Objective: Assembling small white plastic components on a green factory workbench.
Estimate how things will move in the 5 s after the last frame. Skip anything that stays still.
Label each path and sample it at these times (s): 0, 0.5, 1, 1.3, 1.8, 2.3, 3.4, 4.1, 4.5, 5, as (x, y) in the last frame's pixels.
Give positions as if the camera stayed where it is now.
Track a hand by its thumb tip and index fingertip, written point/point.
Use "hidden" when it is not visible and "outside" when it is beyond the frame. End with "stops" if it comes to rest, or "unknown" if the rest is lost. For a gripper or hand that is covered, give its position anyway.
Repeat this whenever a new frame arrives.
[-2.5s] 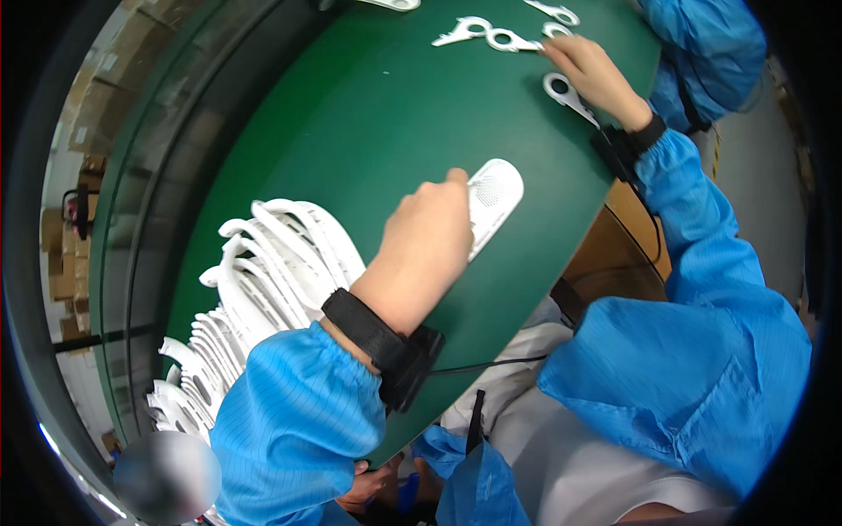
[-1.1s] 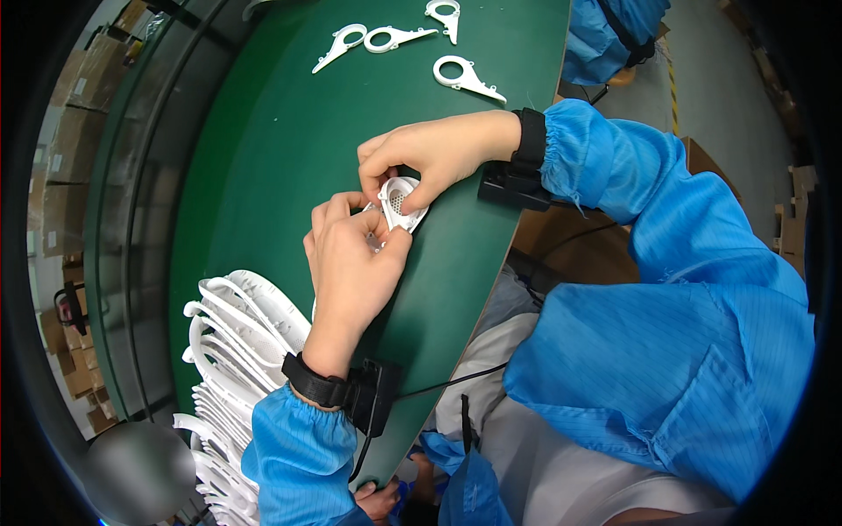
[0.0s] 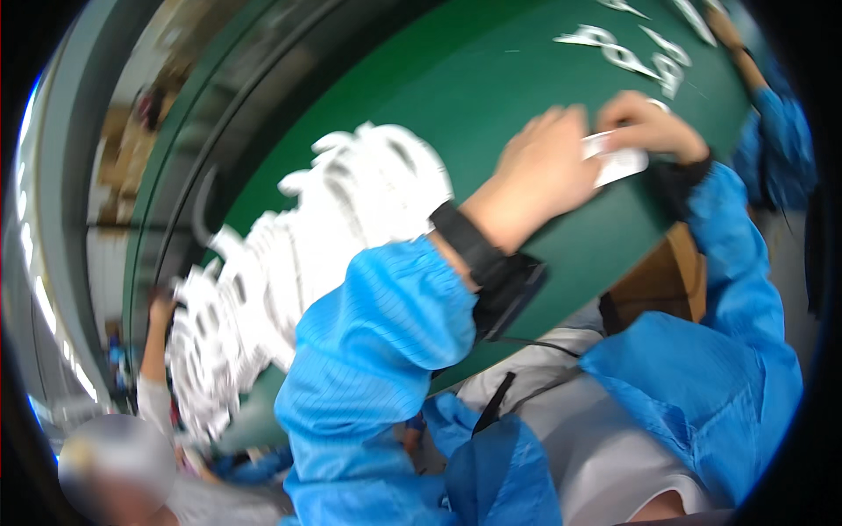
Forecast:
long curved white plastic shell: (599, 160) (439, 18) outside outside outside outside outside hidden hidden hidden
white plastic ring bracket: (608, 147) (461, 33) outside outside outside outside outside hidden hidden hidden
long curved white plastic shell: hidden hidden (189, 222) (218, 170) (429, 70) (528, 138) (526, 154) (513, 178) (516, 177) (525, 159)
white plastic ring bracket: (626, 59) (626, 59) (626, 59) (626, 59) (634, 64) (589, 123) (564, 143) (575, 146) (555, 153) (554, 148)
left hand: (582, 158)/(567, 129) (223, 162)/(221, 168) (205, 256)/(202, 255) (218, 193)/(211, 194) (351, 127)/(347, 124) (500, 200)/(492, 181) (549, 158)/(531, 160) (563, 170)/(546, 134) (549, 186)/(537, 169) (540, 154)/(526, 135)
right hand: (602, 145)/(608, 142) (485, 33)/(487, 30) (603, 60)/(595, 59) (658, 71)/(655, 70) (621, 70)/(621, 54) (580, 109)/(570, 109) (569, 152)/(571, 151) (588, 167)/(558, 139) (566, 166)/(554, 145) (561, 157)/(541, 130)

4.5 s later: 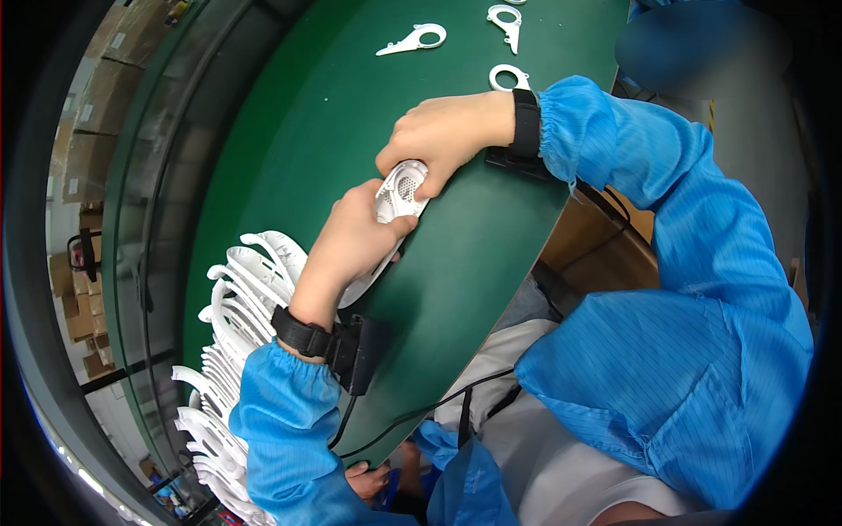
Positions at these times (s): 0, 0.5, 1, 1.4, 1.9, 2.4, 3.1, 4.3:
long curved white plastic shell: (379, 230) (376, 212) (386, 217) (395, 220) (400, 223) (408, 226) (396, 248) (338, 93)
white plastic ring bracket: (404, 189) (396, 189) (410, 189) (419, 195) (427, 204) (430, 203) (416, 218) (405, 74)
left hand: (413, 225)/(399, 207) (390, 199)/(369, 185) (404, 219)/(387, 223) (415, 227)/(396, 229) (424, 244)/(399, 248) (426, 239)/(407, 247) (413, 238)/(399, 227) (145, 270)/(146, 268)
right hand: (424, 193)/(406, 175) (412, 190)/(382, 172) (418, 186)/(398, 182) (437, 204)/(422, 192) (440, 217)/(414, 196) (445, 214)/(425, 192) (432, 221)/(414, 202) (396, 73)/(416, 78)

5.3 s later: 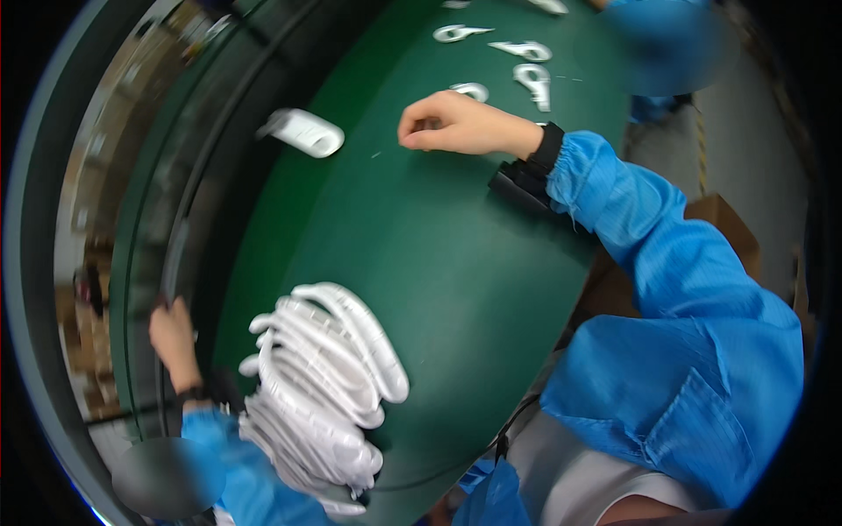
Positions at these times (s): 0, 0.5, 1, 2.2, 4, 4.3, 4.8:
long curved white plastic shell: (171, 287) (462, 237) (443, 211) (452, 236) (385, 25) stops
white plastic ring bracket: (467, 92) (446, 96) (480, 188) (486, 222) (405, 30) stops
long curved white plastic shell: hidden hidden hidden hidden (191, 342) (174, 198) (513, 156)
white plastic ring bracket: (541, 125) (541, 125) (541, 125) (541, 125) (541, 125) (566, 87) (557, 83)
left hand: (174, 299)/(168, 295) (440, 303)/(423, 293) (451, 198)/(433, 196) (481, 242)/(462, 210) (201, 352)/(195, 358) (192, 235)/(188, 238) (498, 196)/(490, 180)
right hand: (409, 145)/(412, 144) (457, 104)/(450, 72) (481, 194)/(488, 193) (505, 232)/(484, 208) (509, 60)/(503, 60) (575, 95)/(556, 72) (557, 83)/(551, 80)

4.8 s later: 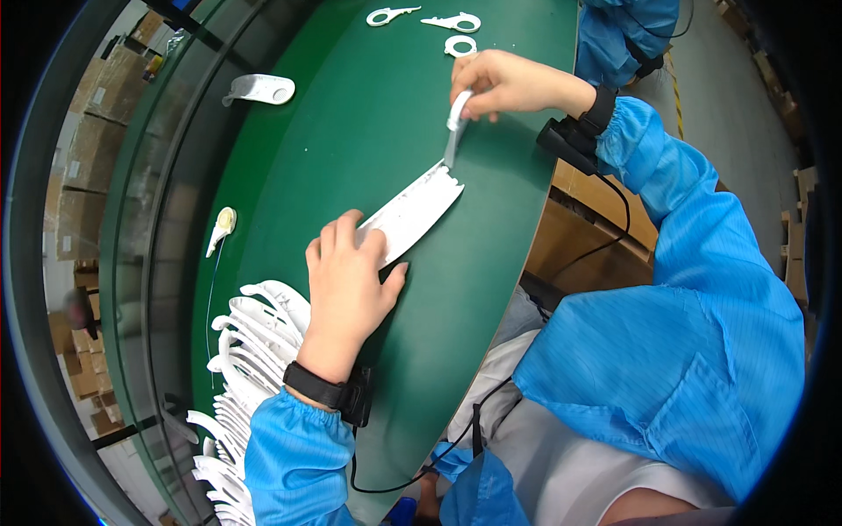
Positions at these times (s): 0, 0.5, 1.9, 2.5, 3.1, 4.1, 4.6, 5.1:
long curved white plastic shell: (405, 220) (368, 250) (360, 283) (355, 307) (341, 319) (238, 186) stops
white plastic ring bracket: (457, 121) (415, 153) (392, 292) (388, 315) (362, 322) (262, 182) stops
long curved white plastic shell: hidden (180, 422) (180, 422) (180, 422) (180, 422) (171, 370) (177, 367) (105, 325)
white plastic ring bracket: (460, 46) (460, 46) (460, 46) (460, 46) (460, 46) (460, 46) (460, 46) (443, 117)
left hand: (390, 266)/(377, 254) (384, 226)/(342, 223) (377, 330)/(362, 318) (376, 357)/(364, 351) (345, 366)/(331, 348) (188, 381)/(179, 373) (180, 368)/(179, 367) (86, 353)/(75, 343)
right hand: (462, 117)/(458, 111) (435, 149)/(426, 156) (389, 307)/(393, 298) (391, 349)/(375, 329) (369, 355)/(356, 334) (265, 219)/(271, 203) (276, 241)/(273, 239) (439, 111)/(435, 80)

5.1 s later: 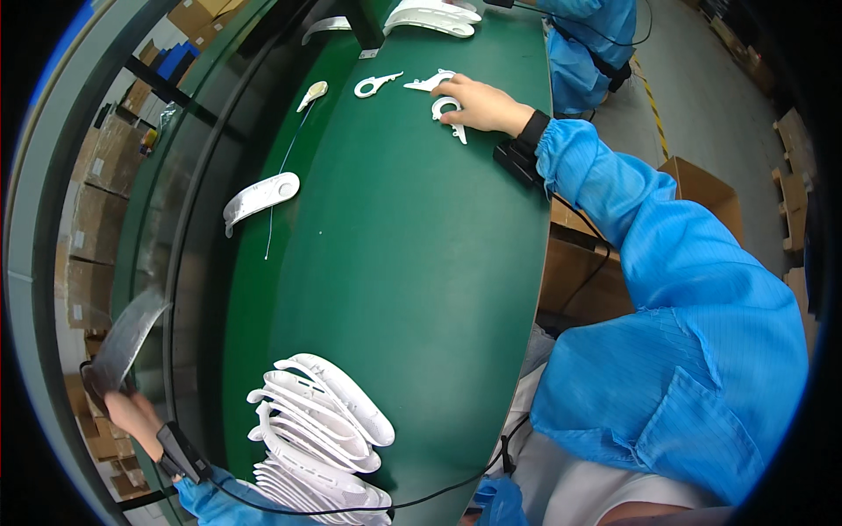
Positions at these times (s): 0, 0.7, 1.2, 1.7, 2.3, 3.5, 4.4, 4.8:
long curved white plastic shell: (128, 339) (414, 343) (394, 308) (399, 306) (404, 305) (408, 304) (413, 315) (408, 329)
white plastic ring bracket: (449, 114) (449, 150) (420, 255) (411, 280) (418, 283) (417, 285) (420, 294) (431, 283)
left hand: (102, 374)/(90, 366) (413, 313)/(388, 276) (374, 319)/(359, 297) (411, 297)/(398, 304) (419, 303)/(409, 315) (416, 307)/(405, 323) (420, 311)/(400, 311) (425, 295)/(416, 301)
right hand: (443, 113)/(435, 89) (436, 153)/(435, 142) (393, 225)/(401, 228) (395, 254)/(406, 258) (435, 289)/(422, 273) (430, 292)/(406, 285) (437, 297)/(408, 288) (423, 285)/(423, 262)

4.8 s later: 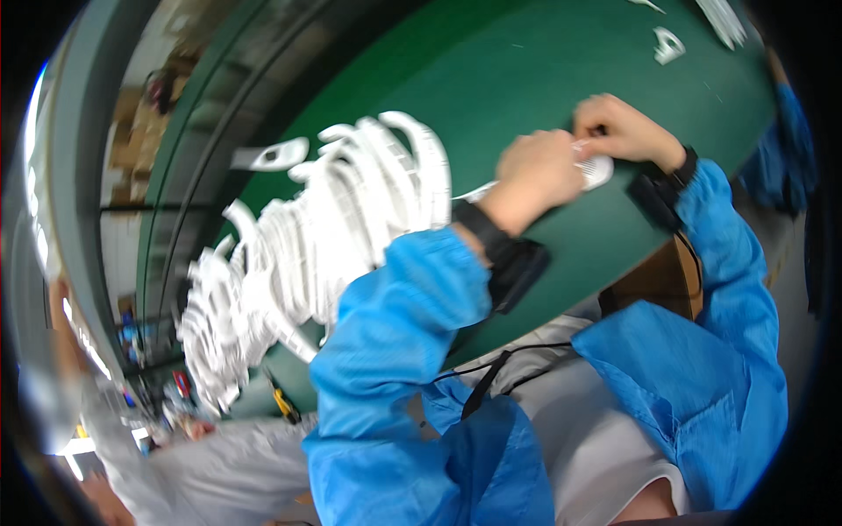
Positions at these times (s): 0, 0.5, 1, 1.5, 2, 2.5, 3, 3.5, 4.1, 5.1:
long curved white plastic shell: (539, 181) (565, 39) outside stops
white plastic ring bracket: (588, 164) (620, 62) outside stops
long curved white plastic shell: (272, 155) (280, 139) (302, 137) (318, 127) (324, 102) (413, 79) (555, 154) (549, 150) (532, 150) (532, 161)
white plastic ring bracket: (668, 46) (668, 46) (668, 46) (654, 35) (680, 60) (683, 92) (620, 147) (614, 156) (610, 159) (596, 162)
left hand: (574, 169)/(558, 168) (304, 101)/(304, 89) (270, 164)/(278, 128) (302, 135)/(300, 125) (303, 116)/(309, 103) (400, 68)/(398, 78) (535, 136)/(542, 119) (551, 156)/(567, 148) (564, 173)/(553, 165) (559, 170)/(553, 140)
right hand: (579, 160)/(590, 145) (613, 49)/(623, 61) (447, 52)/(434, 29) (649, 43)/(648, 17) (679, 41)/(680, 28) (690, 86)/(689, 78) (610, 142)/(606, 135) (592, 153)/(591, 149) (592, 170)/(587, 138) (571, 159)/(575, 151)

